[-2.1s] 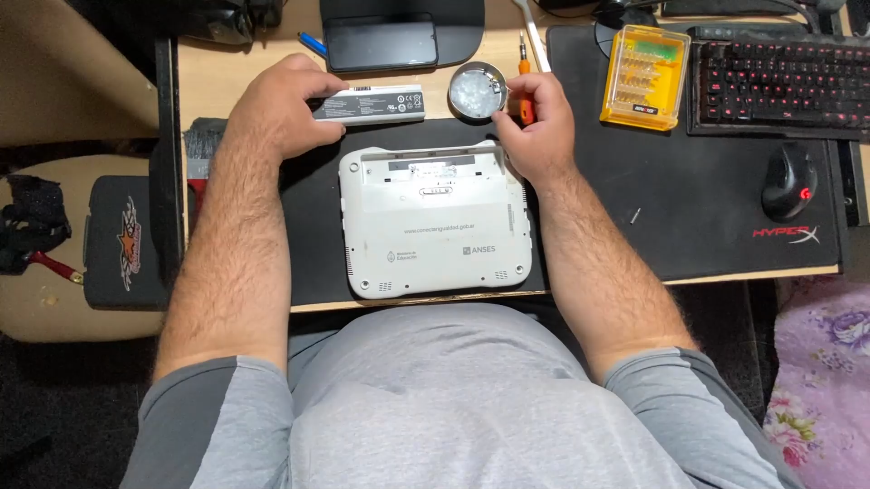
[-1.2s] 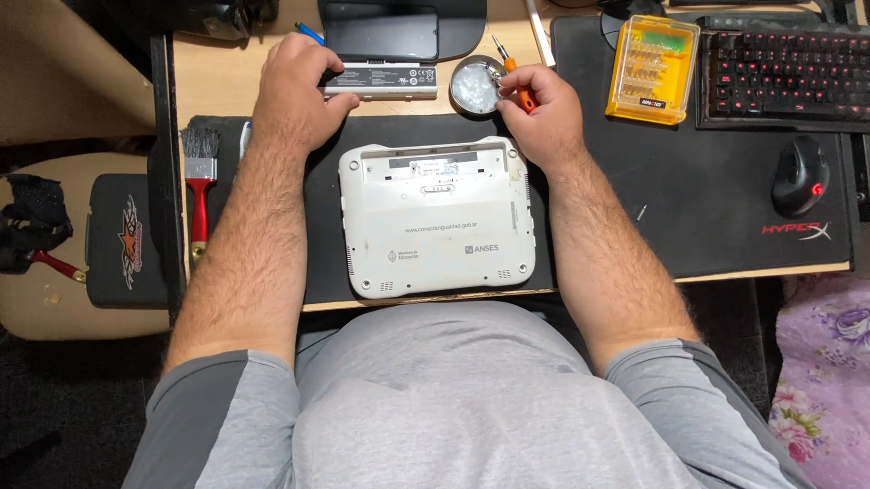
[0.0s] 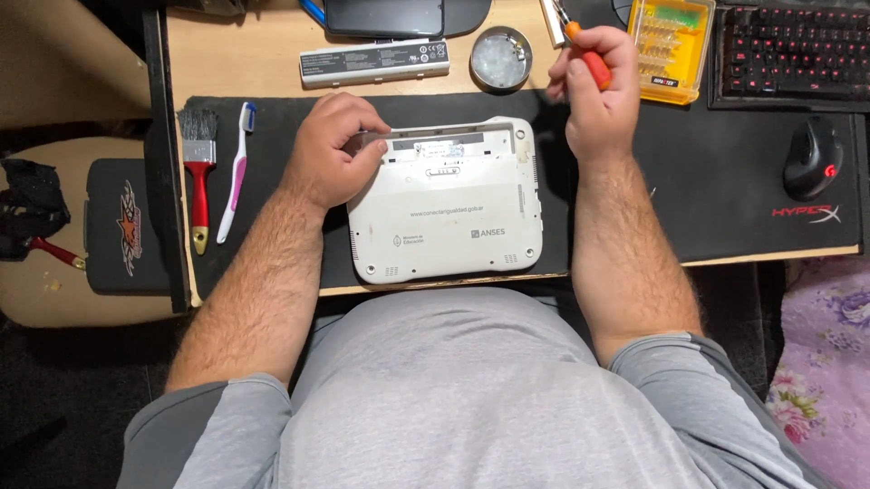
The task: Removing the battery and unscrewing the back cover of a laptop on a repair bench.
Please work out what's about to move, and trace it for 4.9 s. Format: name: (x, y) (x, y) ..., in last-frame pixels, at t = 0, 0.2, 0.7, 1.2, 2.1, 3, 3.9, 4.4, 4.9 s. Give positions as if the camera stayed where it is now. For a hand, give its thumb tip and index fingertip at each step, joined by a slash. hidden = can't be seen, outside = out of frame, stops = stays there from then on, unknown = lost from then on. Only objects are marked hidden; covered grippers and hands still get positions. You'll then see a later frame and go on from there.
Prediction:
orange and red screwdriver: (580, 48) (564, 76) (487, 86) (481, 117) (477, 123) stops
left hand: (381, 143)/(386, 134) (379, 147)/(395, 128) (405, 131)/(423, 118) (434, 129)/(442, 124) (435, 128)/(446, 120) (471, 138)/(474, 135) stops
right hand: (578, 62)/(579, 44) (562, 78)/(577, 69) (464, 102)/(486, 57) (466, 124)/(474, 98) (462, 127)/(460, 105) (477, 115)/(468, 110) (475, 112)/(463, 98) (468, 120)/(462, 108) (471, 118)/(467, 99)

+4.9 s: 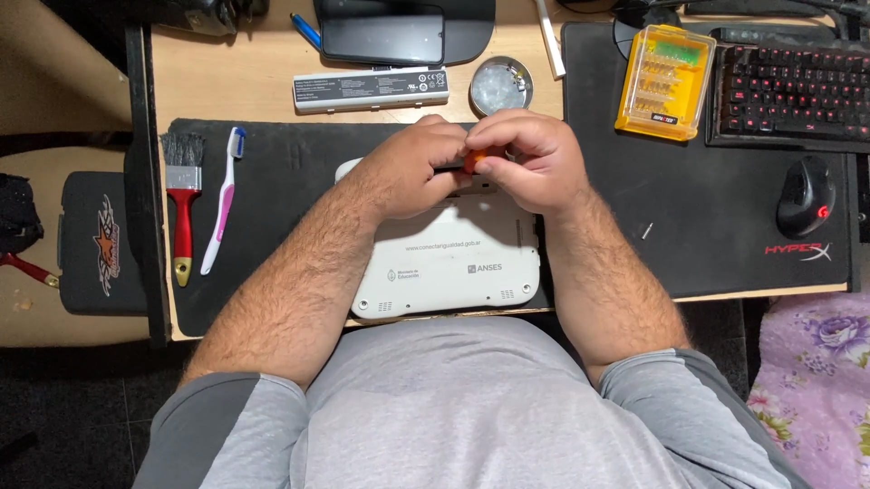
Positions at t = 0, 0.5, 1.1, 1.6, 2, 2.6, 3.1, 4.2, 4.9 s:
orange and red screwdriver: (473, 163) (473, 161) (472, 158) (481, 150) (483, 144) (490, 169) hidden hidden hidden
left hand: (476, 178)/(468, 175) (477, 172)/(465, 172) (475, 173)/(466, 168) (436, 148)/(452, 158) (455, 185)/(458, 166) (464, 158)/(463, 163) (456, 140)/(462, 153) (445, 136)/(453, 139) (451, 154)/(459, 147)
right hand: (473, 163)/(469, 143) (471, 158)/(461, 141) (459, 175)/(458, 142) (479, 146)/(476, 121) (489, 141)/(486, 115) (455, 178)/(459, 165) (459, 148)/(454, 144) (509, 101)/(504, 99) (559, 134)/(552, 131)

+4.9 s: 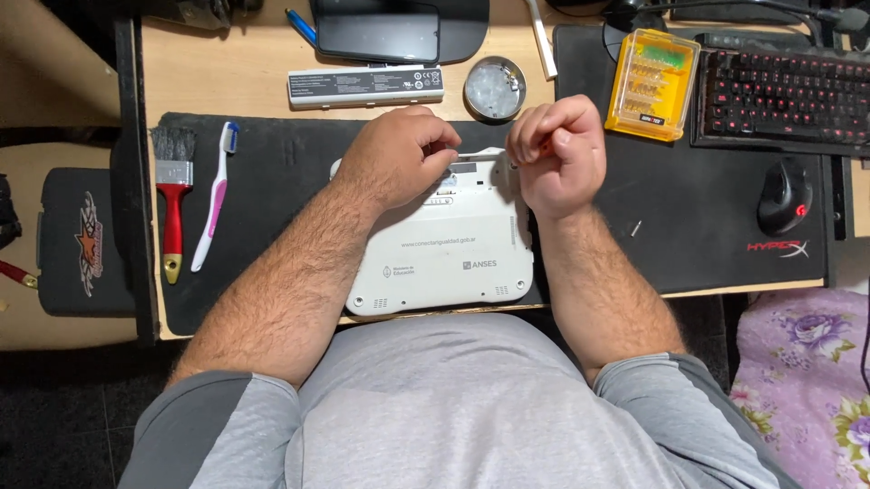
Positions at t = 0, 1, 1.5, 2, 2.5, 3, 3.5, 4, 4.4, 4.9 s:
left hand: (448, 151)/(455, 144) (450, 154)/(458, 143) (459, 164)/(461, 154) (510, 167)/(512, 171) (520, 170)/(517, 155) (515, 173)/(505, 155) (510, 172)/(505, 160) (506, 173)/(503, 159) (514, 169)/(505, 158) (507, 169)/(503, 159)
right hand: (554, 131)/(548, 129) (531, 149)/(526, 154) (533, 135)/(526, 132) (541, 147)/(519, 148) (524, 150)/(526, 146) (515, 152)/(516, 143) (510, 162)/(518, 149) stops

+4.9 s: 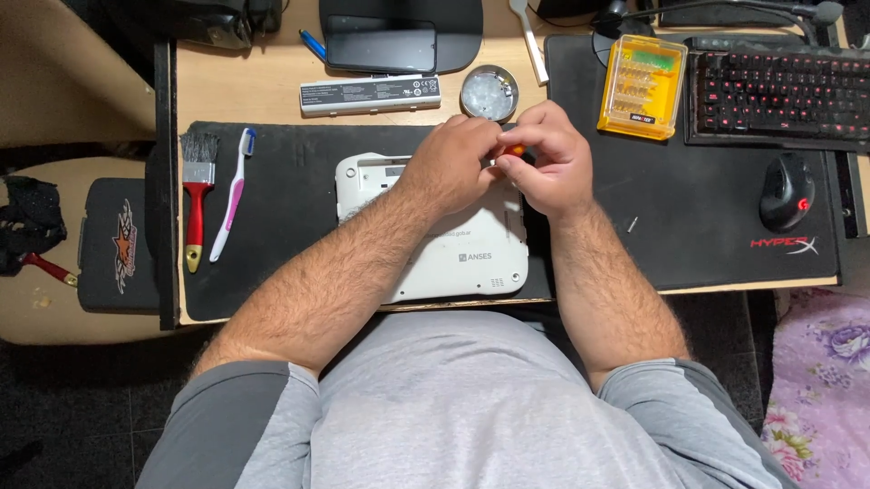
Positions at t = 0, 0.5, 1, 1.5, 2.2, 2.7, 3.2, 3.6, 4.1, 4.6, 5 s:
orange and red screwdriver: (510, 152) (507, 153) (507, 152) (522, 145) (549, 120) (549, 115) (374, 155) (366, 159) (357, 167) (351, 161) (351, 162)
left hand: (502, 168)/(497, 158) (495, 169)/(495, 157) (495, 166)/(492, 153) (489, 173)/(495, 158) (473, 95)/(476, 101) (435, 106)/(447, 101) (353, 159)/(364, 157) (353, 164)/(361, 161) (367, 183)/(371, 174) (376, 167)/(367, 170) (371, 164)/(351, 162)
right hand: (501, 157)/(504, 137) (494, 159)/(501, 134) (496, 157)/(496, 133) (521, 144)/(525, 118) (564, 112)/(577, 81) (557, 109)/(581, 77) (363, 168)/(356, 148) (353, 168)/(349, 150) (351, 171)/(336, 155) (346, 154)/(333, 147) (347, 159)/(338, 148)

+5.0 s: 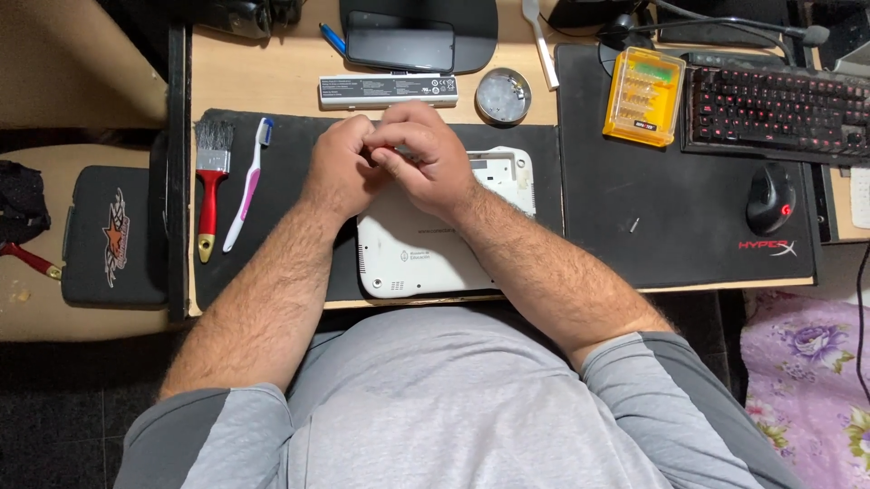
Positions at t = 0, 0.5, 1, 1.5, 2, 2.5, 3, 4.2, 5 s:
orange and red screwdriver: (379, 153) (381, 155) (383, 156) (385, 160) (382, 157) (383, 152) (387, 149) (443, 129) (406, 178)
left hand: (390, 158)/(370, 155) (389, 164)/(374, 157) (384, 165)/(382, 157) (392, 170)/(385, 161) (393, 170)/(395, 153) (389, 167)/(379, 157) (390, 173)/(385, 158) (386, 159)/(389, 153) (399, 176)/(386, 176)
right hand: (375, 151)/(367, 139) (379, 158)/(361, 143) (389, 148)/(365, 138) (375, 159)/(364, 147) (374, 164)/(363, 141) (369, 163)/(357, 133) (374, 159)/(361, 127) (430, 127)/(420, 102) (396, 172)/(396, 172)

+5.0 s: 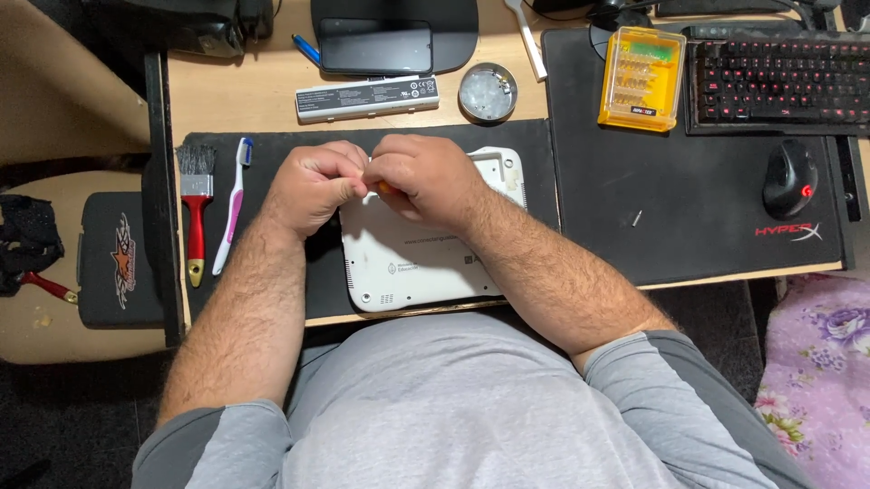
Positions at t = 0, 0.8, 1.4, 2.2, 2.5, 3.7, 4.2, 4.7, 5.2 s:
orange and red screwdriver: (386, 189) (495, 100) (509, 119) (481, 145) (479, 152) (480, 148) stops
left hand: (377, 188)/(367, 188) (363, 157)/(363, 153) (371, 159)/(375, 153) (441, 175)/(448, 155) (462, 168)/(465, 155) (440, 156)/(457, 158) (440, 156)/(456, 159) (459, 157)/(469, 144) (467, 154)/(473, 146)
right hand: (376, 184)/(374, 184) (486, 107)/(485, 103) (508, 119)/(510, 108) (467, 145)/(474, 135) (461, 155)/(476, 139) (465, 151)/(478, 133) (464, 151)/(477, 135) (464, 144)/(464, 130) (470, 139)/(470, 121)

